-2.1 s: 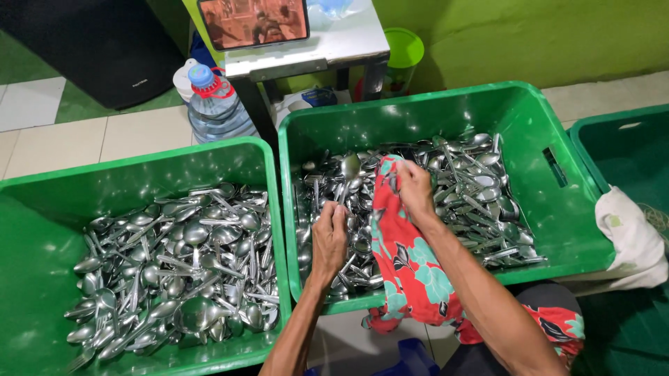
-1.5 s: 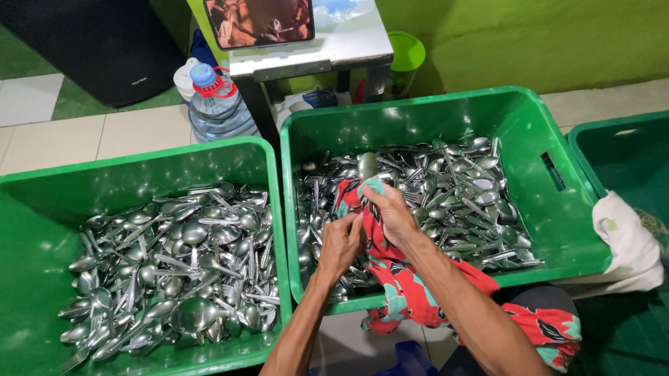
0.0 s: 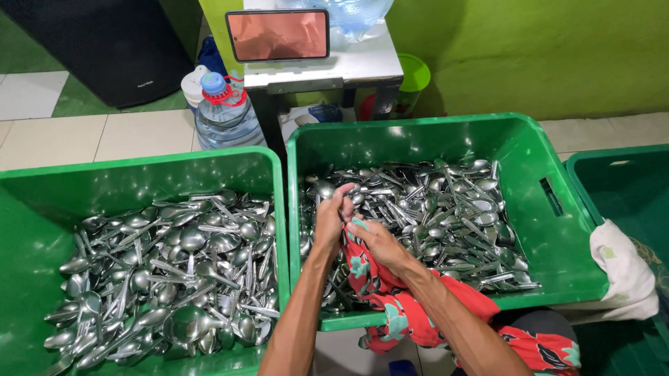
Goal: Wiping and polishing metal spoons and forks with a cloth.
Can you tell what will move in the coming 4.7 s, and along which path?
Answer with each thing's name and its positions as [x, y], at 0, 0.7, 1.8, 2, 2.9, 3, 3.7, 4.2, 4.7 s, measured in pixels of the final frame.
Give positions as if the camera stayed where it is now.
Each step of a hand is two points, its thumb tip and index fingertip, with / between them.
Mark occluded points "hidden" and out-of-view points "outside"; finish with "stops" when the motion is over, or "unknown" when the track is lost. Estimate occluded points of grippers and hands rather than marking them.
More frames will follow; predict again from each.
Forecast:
red floral cloth: [402, 298] [404, 285] [398, 295] [396, 292] [400, 290] [405, 281] [431, 261] [431, 261] [432, 275]
metal spoon: [337, 202] [363, 203] [344, 198] [344, 200] [323, 208] [286, 197] hidden hidden hidden
metal spoon: hidden hidden hidden hidden hidden hidden hidden [370, 226] [333, 205]
left hand: [337, 191]/[354, 187] [366, 218]/[359, 199] [338, 189]/[346, 179] [346, 188]/[358, 189] [322, 182]/[331, 206] [292, 180]/[292, 201] [386, 221]/[371, 228] [380, 216]/[374, 223] [348, 214]/[352, 214]
right hand: [349, 224]/[339, 227] [363, 199]/[367, 191] [339, 205]/[338, 211] [336, 215]/[333, 210] [350, 207]/[350, 200] [392, 185]/[383, 185] [451, 170]/[448, 179] [441, 170]/[438, 181] [429, 185]/[434, 181]

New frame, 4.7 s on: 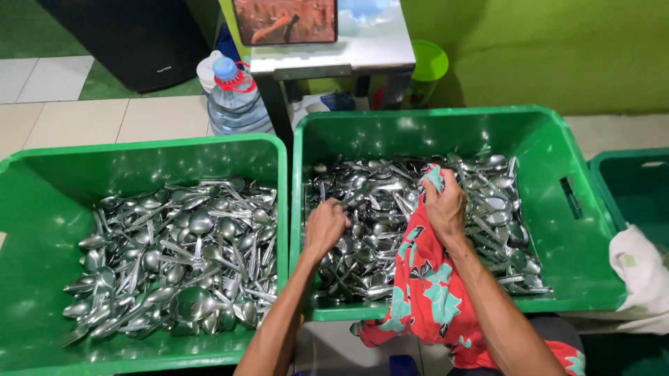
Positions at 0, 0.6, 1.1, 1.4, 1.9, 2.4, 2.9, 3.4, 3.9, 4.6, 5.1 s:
red floral cloth: [426, 277] [418, 281] [411, 281] [409, 295] [413, 282] [404, 292] [405, 280] [401, 280] [397, 292] [393, 291] [400, 283]
metal spoon: [325, 204] [344, 227] [354, 201] [355, 212] [360, 207] [355, 210] [358, 202] [337, 190] [356, 194] [360, 191] [379, 188]
left hand: [340, 213]/[346, 213] [348, 227]/[348, 217] [344, 222]/[354, 233] [349, 223]/[355, 237] [344, 224]/[354, 238] [346, 223]/[352, 233] [350, 222]/[352, 228] [328, 216]/[336, 210] [341, 224]/[352, 227] [355, 226]/[359, 230] [372, 241]/[373, 252]
right hand: [424, 182]/[429, 177] [390, 189]/[389, 179] [395, 184]/[390, 174] [373, 199]/[370, 193] [404, 178]/[401, 174] [372, 197]/[359, 185] [386, 191]/[380, 184] [388, 198]/[381, 199] [360, 206]/[362, 193] [361, 204]/[357, 198] [382, 191]/[379, 200]

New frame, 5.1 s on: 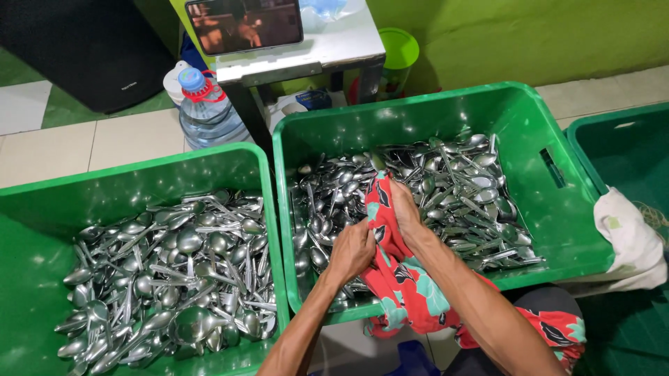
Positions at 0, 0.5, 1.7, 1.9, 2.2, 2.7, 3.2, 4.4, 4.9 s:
red floral cloth: [402, 272] [401, 280] [398, 286] [396, 283] [397, 282] [397, 268] [406, 283] [411, 267] [413, 256]
metal spoon: [376, 180] [344, 183] [320, 204] [314, 202] [323, 178] [323, 179] [358, 186] [357, 190] [376, 189]
left hand: [372, 233]/[374, 243] [348, 182]/[349, 179] [307, 172]/[318, 197] [293, 167]/[307, 191] [331, 186]/[341, 182] [320, 183]/[336, 190] [352, 188]/[377, 211] [354, 202]/[362, 204] [371, 203]/[373, 200]
right hand: [380, 182]/[377, 191] [354, 201]/[350, 211] [350, 221]/[339, 230] [343, 222]/[333, 215] [353, 210]/[347, 223] [384, 181]/[374, 190] [371, 179]/[369, 197] [402, 166]/[401, 167] [414, 156]/[410, 158]

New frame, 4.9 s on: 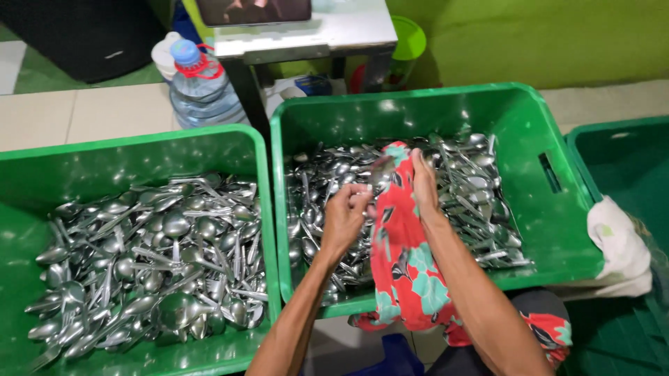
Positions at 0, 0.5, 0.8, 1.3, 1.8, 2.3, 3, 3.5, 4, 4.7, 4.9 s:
red floral cloth: [408, 251] [402, 272] [409, 263] [406, 254] [404, 258] [406, 256] [398, 270] stops
metal spoon: [375, 182] [348, 183] [269, 177] hidden hidden hidden hidden hidden hidden hidden hidden
metal spoon: hidden hidden hidden hidden hidden [325, 188] [342, 188] [346, 186] [339, 172] [351, 188] [359, 191]
left hand: [371, 196]/[373, 193] [364, 183]/[347, 159] [241, 139]/[262, 143] [324, 185]/[317, 172] [326, 226]/[325, 231] [325, 188]/[321, 182] [322, 178]/[324, 187] [322, 177]/[322, 187] [357, 176]/[364, 180] [347, 192]/[357, 205] [356, 196]/[359, 211]
right hand: [416, 150]/[410, 152] [350, 202]/[360, 206] [362, 169]/[372, 193] [407, 154]/[403, 170] [396, 156]/[395, 170] [402, 153]/[411, 156] [353, 207]/[362, 213] [365, 210]/[361, 210] [350, 193]/[353, 199] [362, 185]/[363, 171] [371, 178]/[374, 172]

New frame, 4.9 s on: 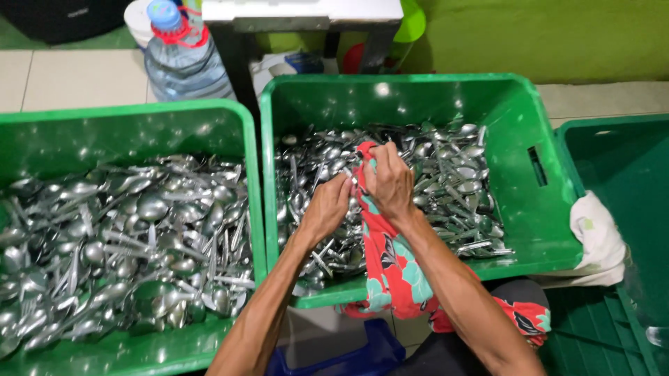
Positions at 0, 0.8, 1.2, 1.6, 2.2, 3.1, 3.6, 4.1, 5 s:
red floral cloth: [392, 256] [395, 264] [396, 262] [399, 252] [385, 258] [393, 259] [394, 258] [392, 241] [397, 244]
metal spoon: [352, 175] [344, 176] [344, 175] [355, 178] [344, 171] [338, 174] [226, 131] hidden hidden
left hand: [350, 180]/[352, 196] [344, 185]/[349, 195] [340, 185]/[349, 195] [343, 182]/[356, 190] [340, 178]/[349, 173] [356, 183]/[343, 175] [190, 105]/[195, 122] [312, 154]/[307, 163] [296, 166]/[293, 171]
right hand: [366, 162]/[369, 156] [350, 174]/[343, 169] [352, 168]/[348, 166] [371, 151]/[369, 148] [349, 164]/[351, 155] [343, 173]/[347, 182] [352, 176]/[357, 175] [370, 155]/[376, 157] [382, 151]/[387, 154]

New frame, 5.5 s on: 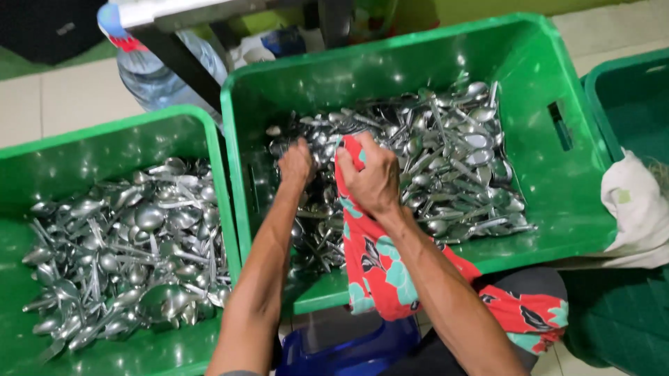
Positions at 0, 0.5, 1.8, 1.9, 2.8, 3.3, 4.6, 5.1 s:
red floral cloth: [376, 249] [378, 250] [371, 235] [374, 238] [354, 240] [365, 255] [361, 228] [344, 235]
metal spoon: hidden [281, 161] [285, 140] [285, 144] [286, 157] [292, 168] [287, 149] [291, 151]
left hand: [304, 152]/[303, 148] [298, 179]/[296, 178] [277, 157]/[283, 160] [278, 159]/[286, 166] [283, 170]/[291, 178] [287, 177]/[297, 187] [277, 172]/[293, 178] [300, 180]/[305, 202]
right hand: [345, 151]/[350, 156] [347, 152]/[353, 156] [349, 153]/[349, 138] [345, 146]/[344, 134] [301, 140]/[298, 140] [296, 161]/[299, 162] [345, 128]/[339, 129] [289, 158]/[290, 157]

